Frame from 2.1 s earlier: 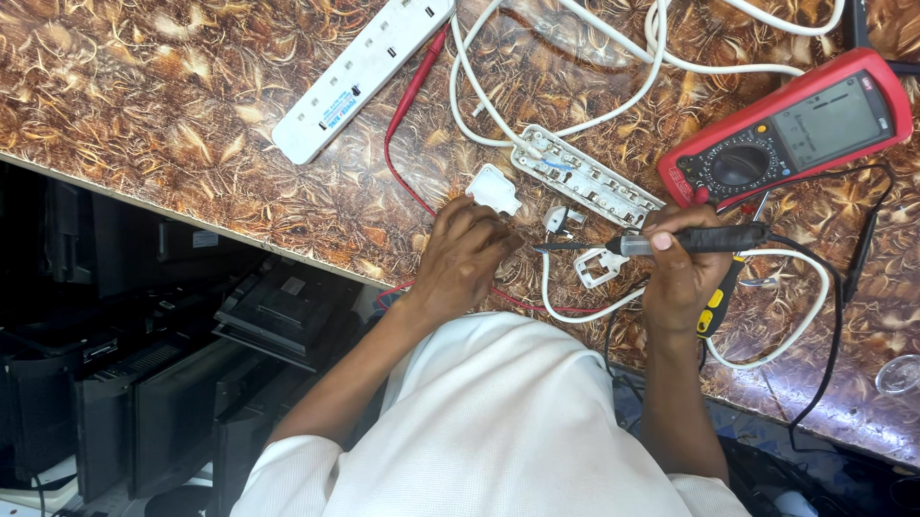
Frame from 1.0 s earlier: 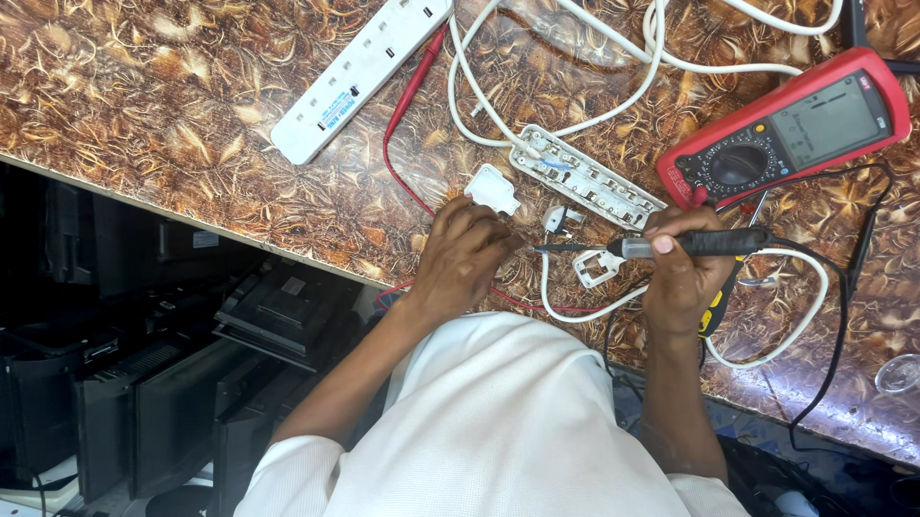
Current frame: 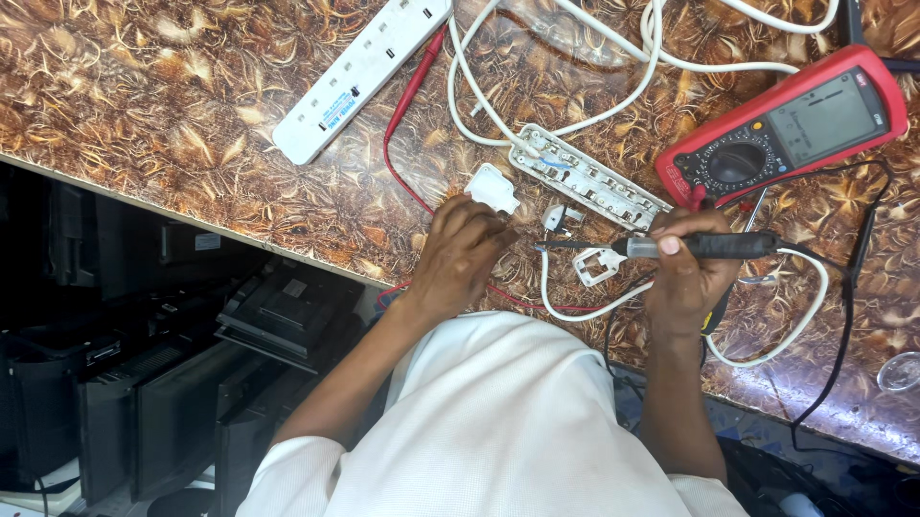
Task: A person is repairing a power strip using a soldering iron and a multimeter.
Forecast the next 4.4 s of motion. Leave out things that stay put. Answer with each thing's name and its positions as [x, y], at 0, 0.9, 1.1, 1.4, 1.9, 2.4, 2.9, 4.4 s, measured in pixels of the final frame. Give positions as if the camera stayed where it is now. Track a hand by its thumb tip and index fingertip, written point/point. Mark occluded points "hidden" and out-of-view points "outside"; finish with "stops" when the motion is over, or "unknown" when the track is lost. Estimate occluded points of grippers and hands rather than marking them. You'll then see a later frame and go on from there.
soldering iron: [653, 247] [642, 235] [583, 216] [610, 225] [716, 273] [711, 289] [749, 302] [727, 293]
white plug insert on cord: [559, 218] [559, 218] [554, 216] [566, 227] [612, 252] [642, 291] [661, 301] [636, 281]
left hand: [504, 245]/[518, 241] [540, 288]/[524, 304] [552, 291]/[549, 274] [555, 290]/[563, 280] [604, 304]/[625, 285] [630, 330]/[657, 328] [644, 333]/[657, 325] [615, 316]/[622, 320]
right hand: [665, 237]/[664, 236] [627, 267]/[614, 263] [560, 253]/[558, 241] [573, 255]/[569, 250] [655, 307]/[675, 294] [661, 338]/[670, 325] [672, 336]/[709, 332] [657, 319]/[684, 312]

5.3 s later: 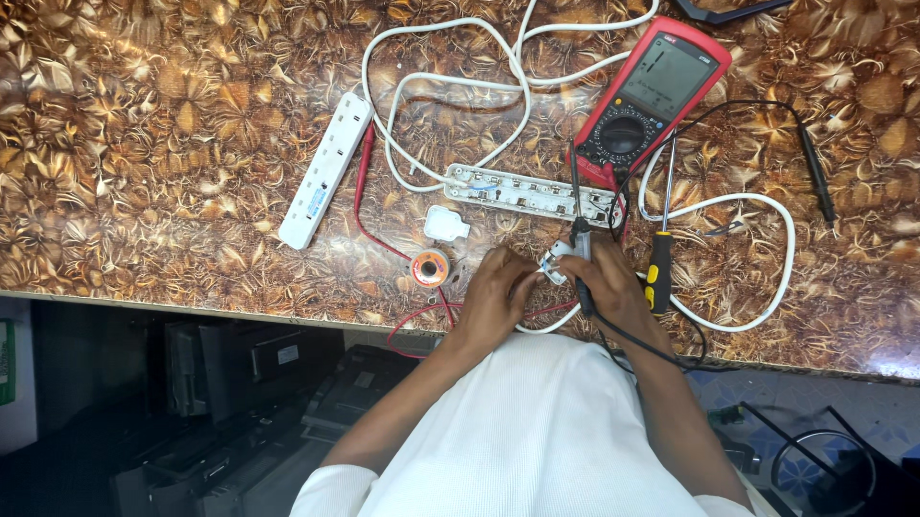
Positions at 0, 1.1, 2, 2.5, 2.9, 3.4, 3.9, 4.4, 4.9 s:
soldering iron: [581, 237] [582, 235] [595, 230] [588, 238] [606, 235] [603, 233] [605, 234] [602, 233] [625, 256]
orange solder spool: [430, 267] [434, 260] [468, 244] [468, 248] [477, 257] [482, 261] [473, 258] [478, 259] [481, 255]
white plug frame with cutouts: [552, 270] [552, 270] [552, 270] [552, 270] [552, 270] [552, 270] [552, 270] [552, 270] [578, 253]
left hand: [543, 275]/[542, 272] [501, 251]/[509, 251] [547, 263]/[553, 268] [549, 263]/[552, 264] [545, 278]/[554, 274] [558, 309]/[561, 308] [536, 268]/[547, 268] [555, 269]/[564, 266] [548, 264]/[555, 262]
right hand: [568, 273]/[562, 262] [568, 266]/[558, 259] [581, 262]/[573, 259] [564, 271]/[561, 264] [581, 266]/[578, 261] [581, 266]/[577, 263] [585, 268]/[580, 263] [584, 264]/[576, 261] [609, 296]/[614, 264]

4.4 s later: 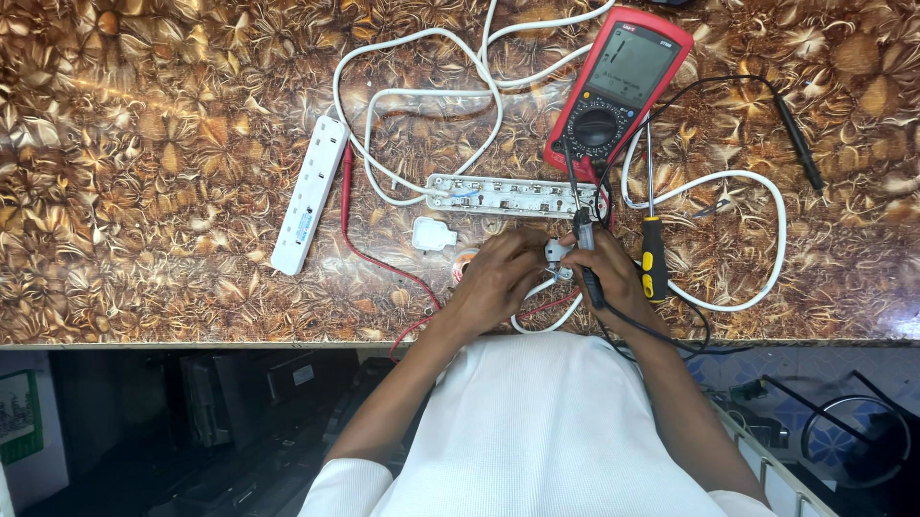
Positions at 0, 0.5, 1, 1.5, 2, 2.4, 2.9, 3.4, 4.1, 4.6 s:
soldering iron: [584, 228] [608, 249] [624, 268] [610, 289] [601, 303] [596, 305] [592, 304] stops
white plug insert on cord: [556, 251] [550, 244] [526, 237] stops
white plug frame with cutouts: [561, 271] [562, 250] [544, 244] stops
left hand: [542, 269]/[550, 265] [533, 265]/[540, 262] [510, 256]/[519, 252] [504, 261]/[512, 259] [503, 261]/[507, 258] stops
right hand: [570, 261]/[560, 259] [597, 291]/[598, 258] [617, 306]/[622, 277] [604, 319]/[607, 293] [606, 314]/[618, 307] [599, 313]/[609, 308] [592, 313]/[602, 309] stops

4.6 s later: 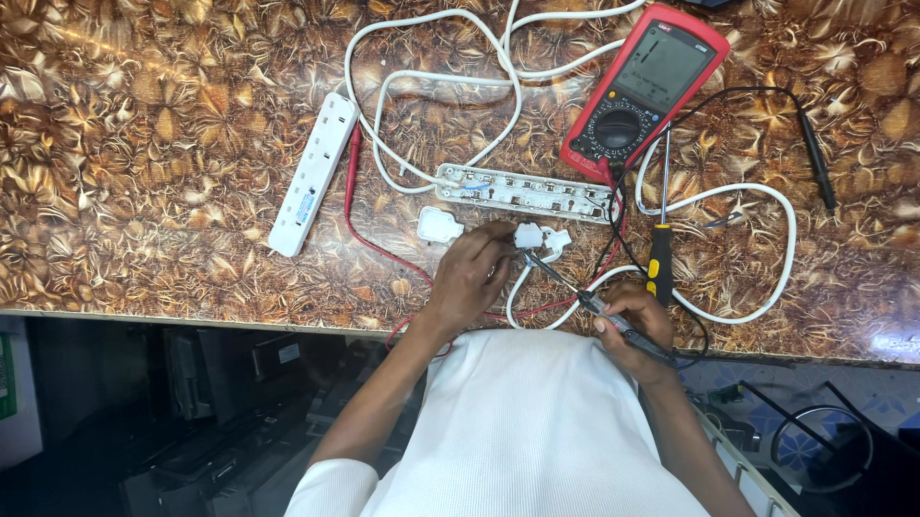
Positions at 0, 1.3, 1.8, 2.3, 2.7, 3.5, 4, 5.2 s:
soldering iron: [595, 306] [595, 306] [596, 307] [595, 306] [595, 307] [594, 306] [597, 306] outside
white plug insert on cord: [528, 236] [528, 235] [529, 234] [528, 235] [528, 235] [527, 234] [527, 235] [504, 235]
left hand: [509, 255]/[511, 254] [510, 253]/[515, 253] [512, 252]/[513, 251] [511, 254]/[514, 252] [509, 253]/[513, 253] [508, 254]/[512, 256] [507, 255]/[511, 255] [483, 244]/[490, 240]
right hand: [598, 315]/[607, 311] [597, 316]/[604, 314] [597, 319]/[606, 315] [596, 319]/[604, 315] [596, 318]/[604, 316] [595, 318]/[603, 314] [598, 319]/[607, 315] [893, 269]/outside

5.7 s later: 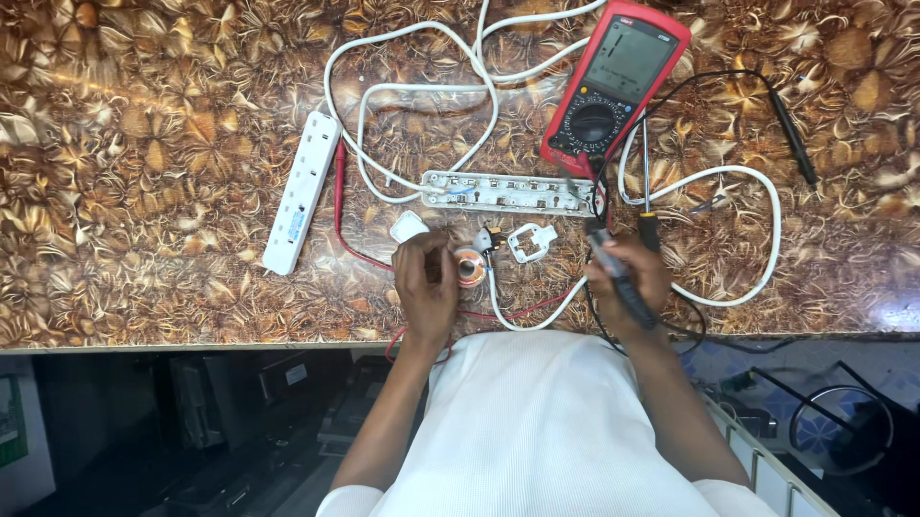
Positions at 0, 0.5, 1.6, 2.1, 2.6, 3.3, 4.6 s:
soldering iron: [605, 251] [539, 213] [582, 250] [599, 253] [592, 248] [589, 246] [598, 243]
white plug insert on cord: [486, 240] [486, 240] [542, 272] [563, 286] [563, 271] [560, 260] [561, 256]
white plug frame with cutouts: [530, 241] [513, 244] [549, 251] stops
left hand: [446, 249]/[446, 240] [471, 286]/[469, 298] [519, 307]/[526, 294] [518, 303]/[532, 298] [540, 284]/[540, 282] [539, 273]/[543, 272] [553, 283]/[552, 281]
right hand: [597, 258]/[616, 240] [520, 252]/[506, 228] [547, 289]/[543, 269] [553, 305]/[557, 280] [557, 284]/[555, 268] [564, 275]/[553, 262] [568, 271]/[560, 253]

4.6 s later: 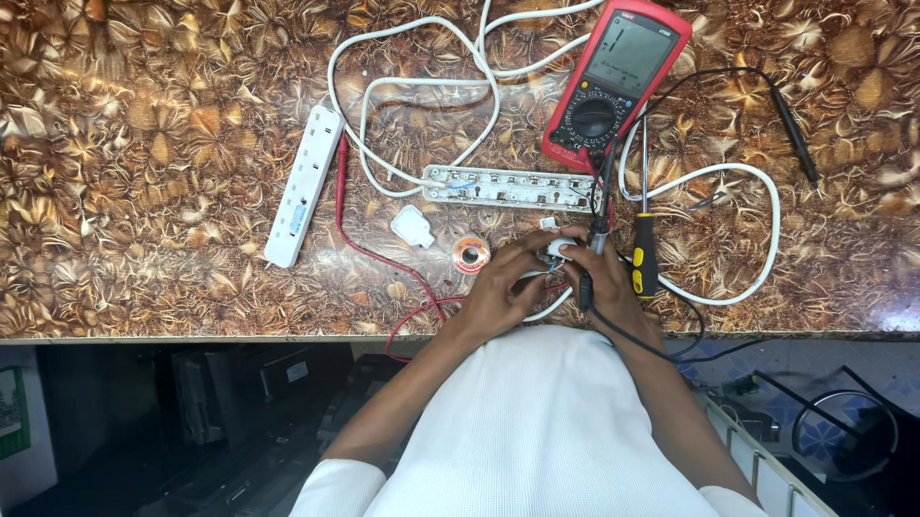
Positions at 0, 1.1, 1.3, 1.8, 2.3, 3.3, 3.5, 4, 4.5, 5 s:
right hand: [567, 265]/[559, 247] [564, 262]/[556, 244] [567, 263]/[559, 249] [568, 261]/[578, 255] [566, 260]/[574, 251] [570, 256]/[570, 245] [568, 253]/[569, 243] [565, 253]/[568, 243] [564, 253]/[562, 243] [565, 252]/[559, 243]

